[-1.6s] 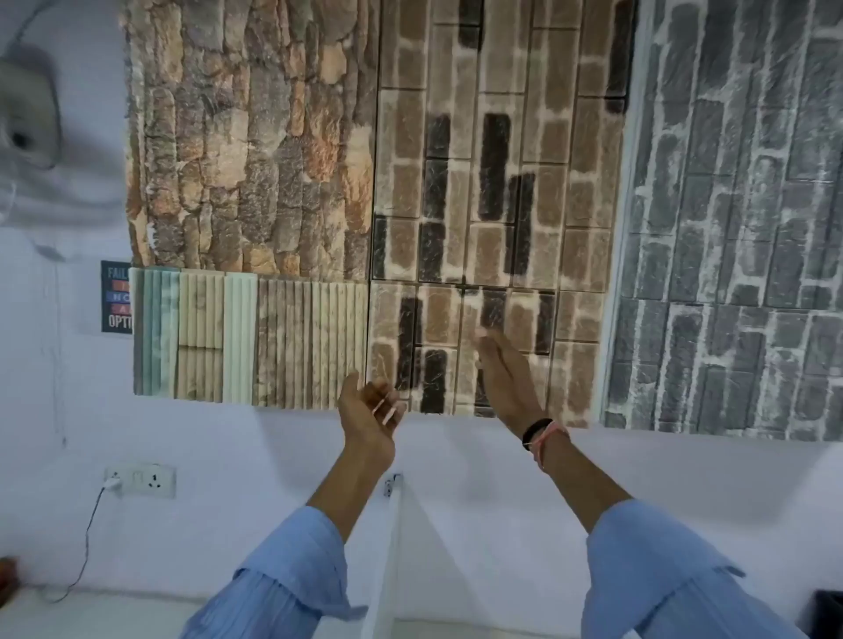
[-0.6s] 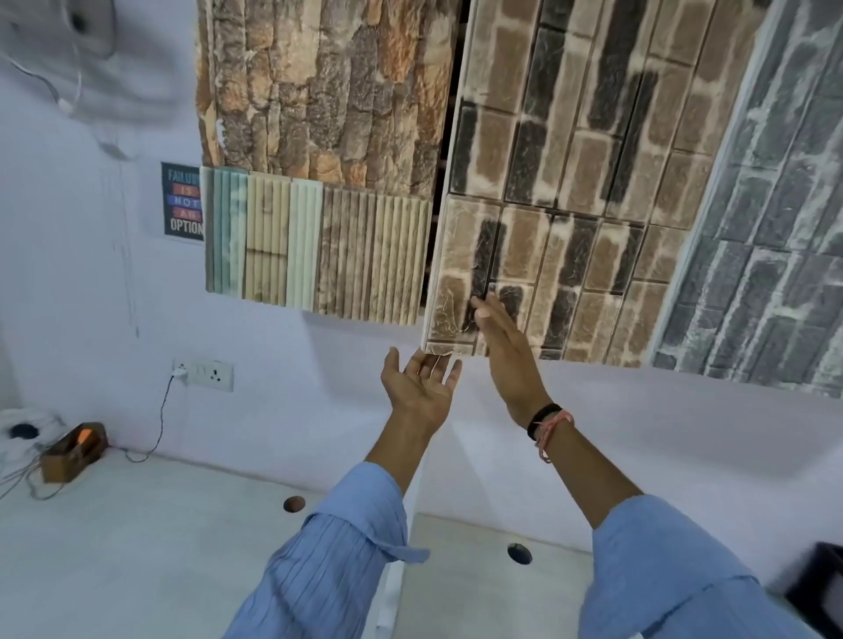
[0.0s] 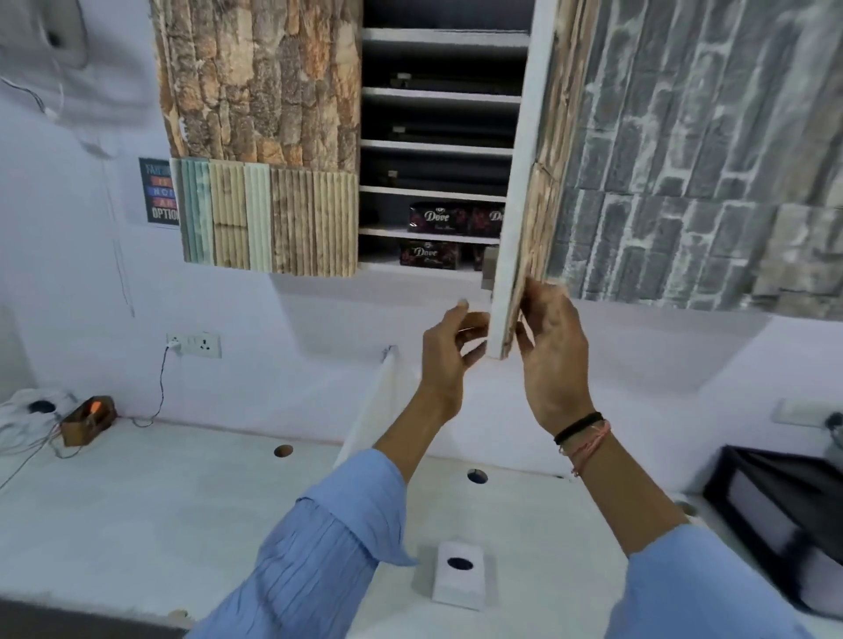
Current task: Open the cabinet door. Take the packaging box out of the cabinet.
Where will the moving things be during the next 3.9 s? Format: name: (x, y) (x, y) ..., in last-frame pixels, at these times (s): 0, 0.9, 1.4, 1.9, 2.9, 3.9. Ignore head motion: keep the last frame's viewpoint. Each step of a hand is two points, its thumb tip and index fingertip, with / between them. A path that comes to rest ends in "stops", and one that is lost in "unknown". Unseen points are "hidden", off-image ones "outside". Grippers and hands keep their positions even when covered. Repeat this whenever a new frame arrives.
brown brick-pattern cabinet door: (547, 171) (646, 167) (566, 169) stops
black and clear Dove wrapper: (429, 254) (429, 254) (429, 254) (429, 254) (418, 256) (411, 274)
left hand: (466, 305)/(486, 322) (519, 268)/(547, 288) (379, 242)/(406, 256) (361, 253)/(384, 265) (357, 262)/(381, 274) (336, 290)/(362, 300)
right hand: (554, 294)/(520, 279) (748, 211)/(709, 190) (450, 240)/(444, 255) (446, 260)/(457, 268) (447, 270)/(441, 272) (417, 281)/(418, 278)

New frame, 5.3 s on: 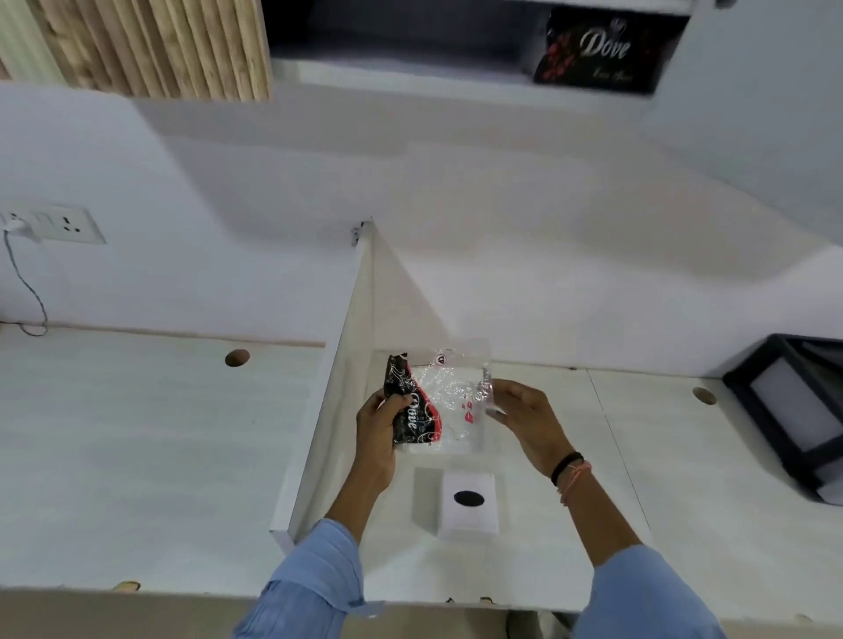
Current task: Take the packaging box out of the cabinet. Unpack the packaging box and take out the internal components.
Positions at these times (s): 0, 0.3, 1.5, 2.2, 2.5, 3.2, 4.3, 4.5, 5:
black and clear Dove wrapper: (435, 401) (425, 403) (390, 463) (448, 438) stops
white tissue stack: (450, 406) (445, 419) (456, 451) (379, 481) (387, 486) stops
white tissue box with oval slot: (469, 505) (469, 505) (469, 505) (469, 505) (469, 505) (466, 476) (481, 485) (475, 488) (471, 502)
left hand: (411, 404)/(411, 395) (410, 416)/(410, 408) (377, 522)/(369, 531) (379, 500)/(387, 496) (381, 506)/(386, 504) (447, 469)/(448, 478) (444, 471)/(450, 485) (440, 473)/(442, 482) (438, 480)/(444, 485)
right hand: (485, 388)/(477, 394) (463, 417)/(461, 419) (463, 449)/(465, 450) (384, 490)/(391, 494) (428, 482)/(433, 484) (470, 481)/(478, 466) (494, 500)/(485, 495) (494, 502)/(485, 503) (495, 528)/(485, 523)

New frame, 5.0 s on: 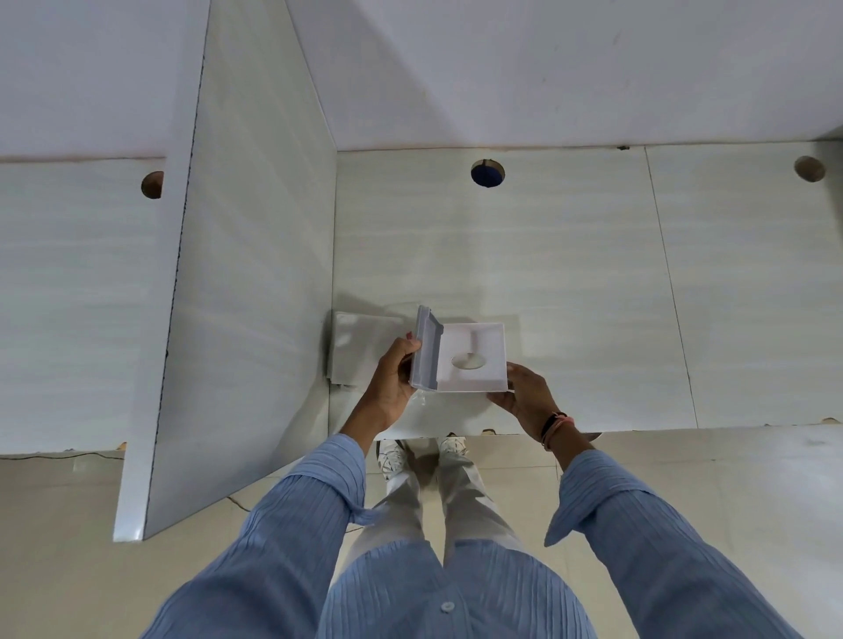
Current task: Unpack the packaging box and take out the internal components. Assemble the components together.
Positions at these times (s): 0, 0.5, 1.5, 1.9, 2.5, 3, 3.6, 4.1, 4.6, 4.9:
white tissue stack: (365, 348) (365, 348) (365, 348) (365, 348) (371, 343) (358, 343) (435, 346) (481, 365) (478, 364) (487, 367)
white tissue box with oval slot: (470, 357) (471, 361) (474, 374) stops
grey square box base plate: (425, 349) (426, 353) (463, 288) (463, 294) stops
left hand: (424, 347)/(434, 343) (420, 350)/(431, 346) (432, 287)/(435, 293) (421, 312)/(428, 304) (360, 372)/(356, 346) (346, 384)/(348, 348) (409, 341)/(408, 340) (452, 360)/(458, 357) (450, 357)/(446, 357) (454, 365)/(459, 346)
right hand: (500, 373)/(489, 367) (501, 380)/(490, 373) (502, 308)/(484, 301) (506, 307)/(502, 314) (413, 342)/(408, 349) (360, 352)/(372, 349) (449, 347)/(443, 335) (489, 358)/(495, 354) (483, 359)/(502, 354) (503, 365)/(504, 344)

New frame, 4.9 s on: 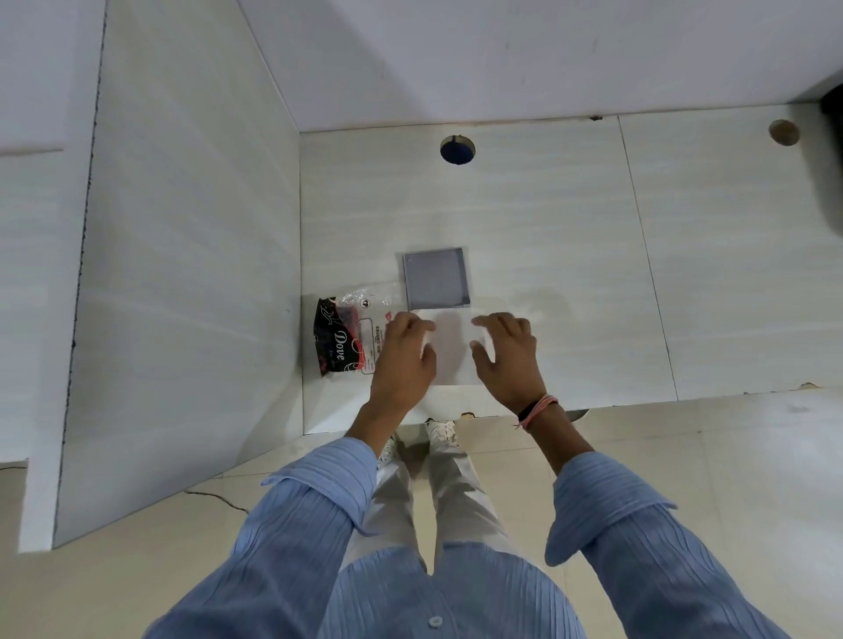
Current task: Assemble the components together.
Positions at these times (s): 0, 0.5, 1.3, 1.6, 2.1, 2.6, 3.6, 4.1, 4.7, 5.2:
white tissue box with oval slot: (452, 366) (452, 366) (452, 366) (452, 366) (452, 366) (452, 366) (452, 314) (452, 290) (445, 307) (441, 313)
grey square box base plate: (436, 278) (436, 278) (436, 278) (436, 278) (442, 256) (445, 319) (448, 349) (451, 322) hidden hidden
left hand: (425, 348)/(430, 328) (437, 357)/(446, 334) (422, 325)/(431, 322) (389, 302)/(390, 299) (399, 255)/(412, 274) (414, 328)/(404, 310) (416, 352)/(410, 341) (414, 330)/(417, 307) (419, 323)/(419, 320) (379, 321)/(369, 290)
right hand: (475, 345)/(476, 324) (466, 365)/(463, 346) (472, 322)/(471, 326) (478, 290)/(479, 289) (480, 283)/(471, 268) (478, 318)/(479, 307) (478, 348)/(482, 338) (498, 284)/(480, 310) (475, 322)/(479, 314) (478, 325)/(482, 317)

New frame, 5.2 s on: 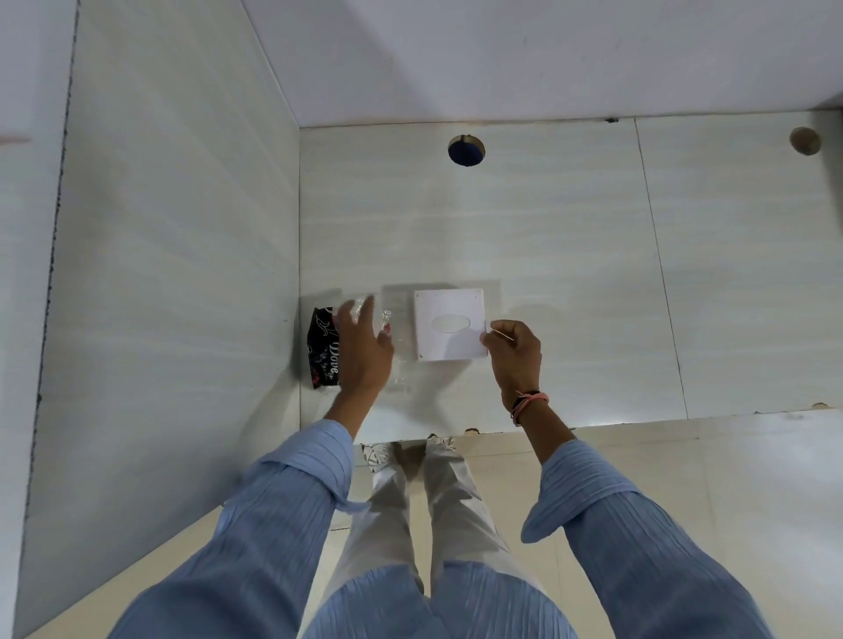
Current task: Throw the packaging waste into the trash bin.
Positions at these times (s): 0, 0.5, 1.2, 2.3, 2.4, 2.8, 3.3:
black and clear Dove wrapper: (340, 343) (370, 337) (418, 387) outside outside outside (710, 622)
left hand: (383, 333)/(372, 300) (343, 303)/(348, 325) (414, 392)/(413, 362) outside outside outside (698, 604)/(703, 607)
right hand: (486, 340)/(490, 331) (403, 374)/(383, 393) (437, 393)/(431, 366) outside outside outside outside/(734, 635)

